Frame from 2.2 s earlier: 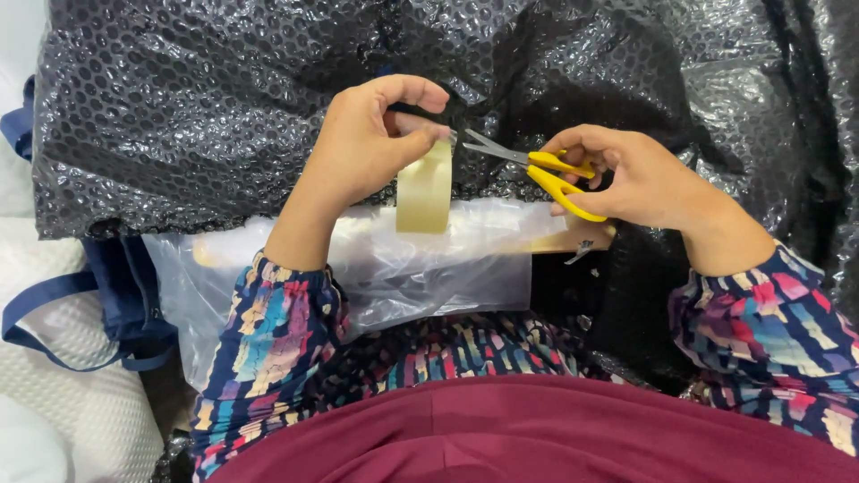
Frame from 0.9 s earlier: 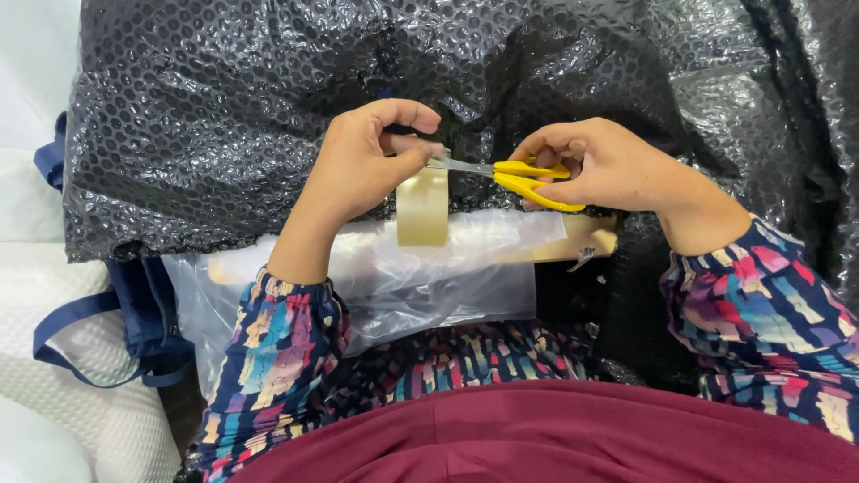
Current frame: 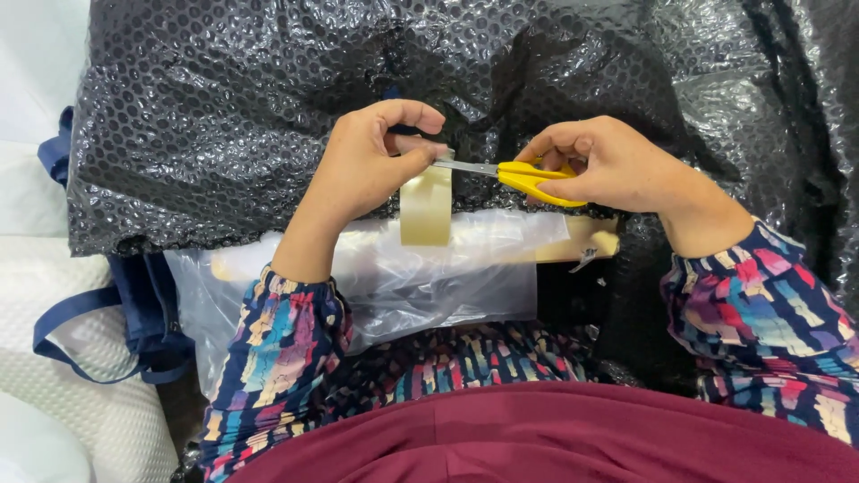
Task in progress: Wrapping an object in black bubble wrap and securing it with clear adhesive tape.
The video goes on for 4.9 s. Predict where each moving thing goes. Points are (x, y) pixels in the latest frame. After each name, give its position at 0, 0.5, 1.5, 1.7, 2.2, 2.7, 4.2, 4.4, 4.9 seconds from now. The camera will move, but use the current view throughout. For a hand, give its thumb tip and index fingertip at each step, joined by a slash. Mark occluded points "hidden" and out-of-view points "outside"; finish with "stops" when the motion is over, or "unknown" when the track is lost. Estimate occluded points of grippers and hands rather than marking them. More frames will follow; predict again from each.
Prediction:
roll of clear adhesive tape: (425, 203) (425, 205) (427, 208) (427, 207) (427, 207) (426, 207) (427, 210) (469, 178) outside
yellow-handled scissors: (503, 172) (500, 173) (487, 172) (483, 170) (484, 171) (476, 172) stops
small strip of clear tape: hidden hidden hidden hidden hidden hidden (436, 134) (449, 104) (558, 75)
left hand: (426, 161)/(436, 123) (428, 162)/(438, 126) (429, 164)/(439, 127) (429, 165)/(439, 126) (429, 164)/(439, 126) (429, 164)/(442, 126) (427, 138)/(426, 112) (449, 109)/(453, 70) (557, 76)/(578, 49)
right hand: (543, 196)/(524, 163) (538, 202)/(516, 161) (523, 202)/(502, 163) (519, 201)/(500, 162) (523, 198)/(504, 165) (514, 199)/(495, 166) (448, 240)/(446, 233) (505, 206)/(490, 192) outside

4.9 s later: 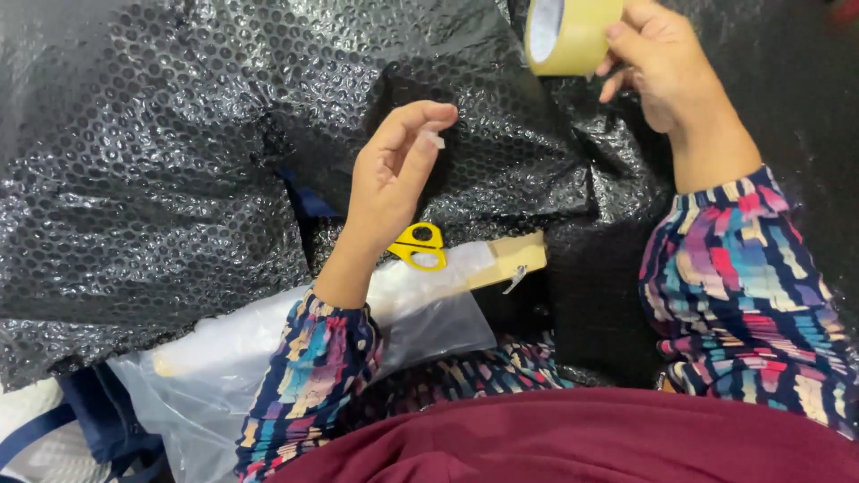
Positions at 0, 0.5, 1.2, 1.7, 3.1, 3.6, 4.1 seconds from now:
roll of clear adhesive tape: (573, 32) (552, 41) (537, 44) stops
black bubble wrap sheet: (268, 127) (268, 127) (268, 127) (268, 127) (206, 66) (164, 79) (115, 55)
small strip of clear tape: (434, 140) (436, 151) (336, 76) outside outside outside outside
left hand: (432, 142)/(445, 114) (425, 155)/(422, 118) (326, 140)/(296, 92) (218, 54)/(163, 8) (230, 59)/(187, 9) (125, 2)/outside outside
right hand: (608, 30)/(592, 23) (591, 46)/(595, 9) (365, 64)/(342, 5) outside outside outside outside

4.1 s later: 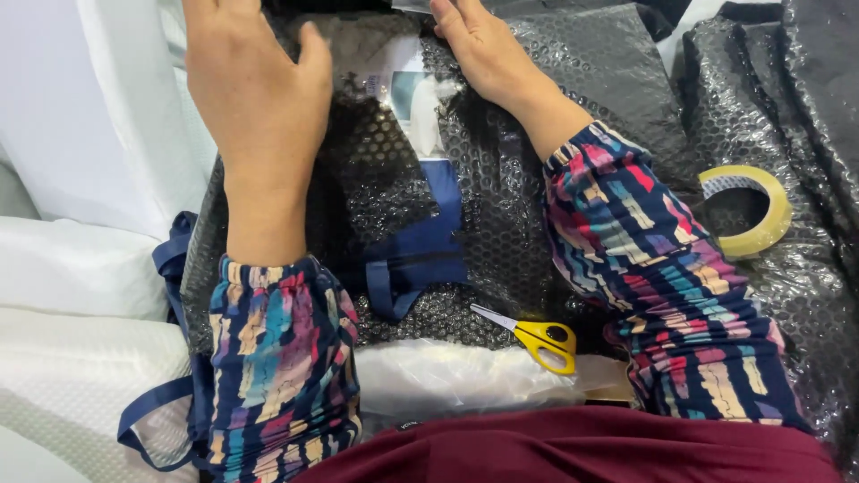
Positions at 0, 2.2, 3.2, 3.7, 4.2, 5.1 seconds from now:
black bubble wrap sheet: (416, 168) (424, 170) (460, 196) (463, 192) (468, 205) (460, 189)
small strip of clear tape: (413, 5) hidden hidden (503, 193) (472, 317) (458, 161)
left hand: (303, 28)/outside (428, 257)/(405, 227) (456, 247)/(460, 239) (454, 250)/(458, 247) (456, 256)/(459, 254) (464, 263)/(461, 237)

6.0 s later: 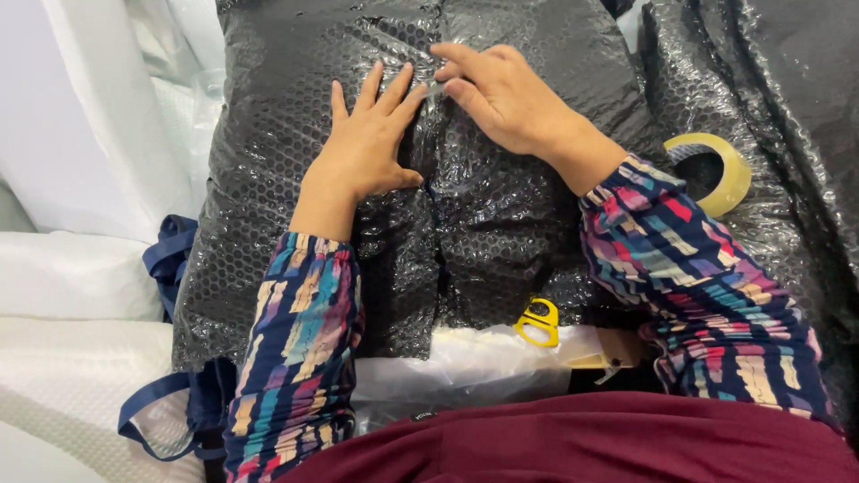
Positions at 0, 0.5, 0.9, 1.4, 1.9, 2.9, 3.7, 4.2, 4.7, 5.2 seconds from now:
black bubble wrap sheet: (427, 161) (428, 163) (429, 166) (430, 167) (431, 168) (432, 167) (428, 169) (430, 169) (441, 200) (453, 220)
small strip of clear tape: (434, 90) (440, 44) (437, 29) (425, 62) (433, 66) (442, 73) (443, 75) (441, 71) hidden hidden
left hand: (412, 186)/(422, 86) (410, 183)/(427, 89) (413, 186)/(432, 93) (415, 186)/(432, 96) (414, 187)/(435, 98) (406, 182)/(434, 101) (406, 184)/(433, 102) (407, 185)/(434, 100) (426, 224)/(419, 190) (439, 287)/(438, 275)
right hand: (451, 84)/(434, 48) (461, 35)/(447, 15) (448, 25)/(445, 19) (449, 54)/(444, 47) (465, 56)/(453, 49) (478, 59)/(474, 58) (493, 77)/(468, 64) (477, 95)/(464, 77) (476, 270)/(455, 217) (469, 267)/(464, 221)

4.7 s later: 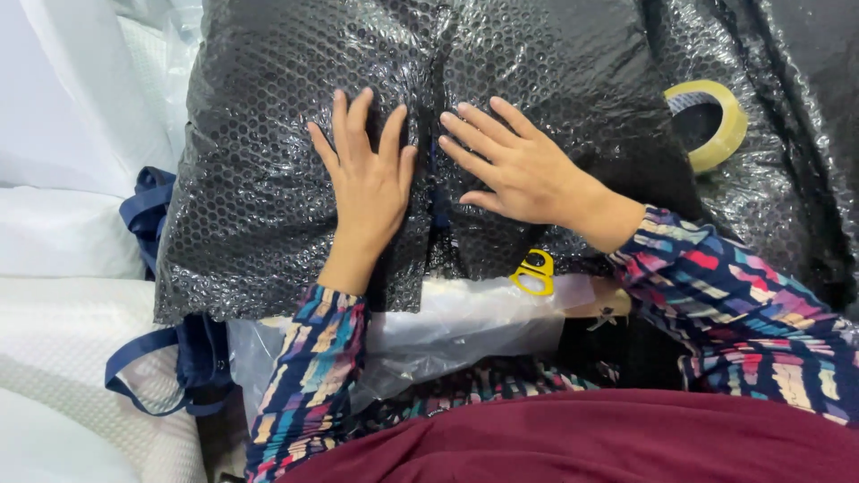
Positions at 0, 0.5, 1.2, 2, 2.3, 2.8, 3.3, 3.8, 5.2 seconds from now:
roll of clear adhesive tape: (699, 126) (699, 126) (699, 126) (699, 126) (699, 126) (699, 126) (699, 126) (698, 130) (453, 286)
yellow-handled scissors: (528, 271) (528, 271) (528, 271) (542, 294) (572, 327) (549, 236) (560, 240) stops
black bubble wrap sheet: (427, 118) (442, 144) (449, 149) (458, 164) (453, 167) (447, 164) (443, 145) (425, 164) (425, 164)
left hand: (411, 147)/(401, 107) (428, 218)/(426, 205) (471, 232)/(453, 238) (480, 236)/(448, 237) (480, 240)/(449, 241) (463, 249)/(464, 243) (483, 255)/(474, 219) (541, 223)/(546, 203) (421, 284)/(443, 261)
right hand: (467, 197)/(444, 138) (460, 195)/(453, 143) (500, 209)/(475, 168) (550, 319)/(560, 311) (620, 319)/(611, 327) (575, 251)/(549, 236) (652, 180)/(646, 160) (702, 124)/(730, 110) (478, 272)/(457, 270)

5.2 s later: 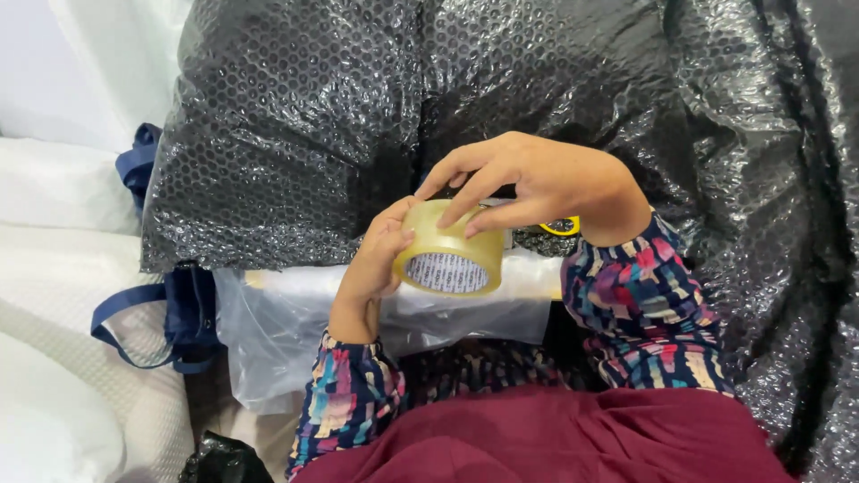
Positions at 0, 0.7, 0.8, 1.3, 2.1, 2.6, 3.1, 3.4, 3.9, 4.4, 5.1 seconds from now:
roll of clear adhesive tape: (451, 248) (431, 251) (429, 245) (411, 248) (397, 244) (396, 247) (395, 247) (391, 248) (390, 249) (392, 249) (408, 251)
left hand: (407, 236)/(431, 213) (402, 212)/(430, 198) (388, 208)/(424, 190) (432, 258)/(415, 221) (413, 247)/(411, 245) (416, 248)/(410, 248) (426, 264)/(405, 238) (426, 268)/(406, 233) (429, 267)/(391, 229) (445, 266)/(406, 221) (450, 281)/(412, 225)
right hand: (472, 230)/(450, 226) (430, 220)/(447, 217) (430, 205)/(444, 207) (421, 221)/(429, 224) (446, 230)/(441, 224) (439, 255)/(408, 221) (434, 233)/(430, 228) (441, 236)/(432, 232) (426, 249)/(423, 244) (427, 240)/(425, 237) (438, 239)/(435, 235)

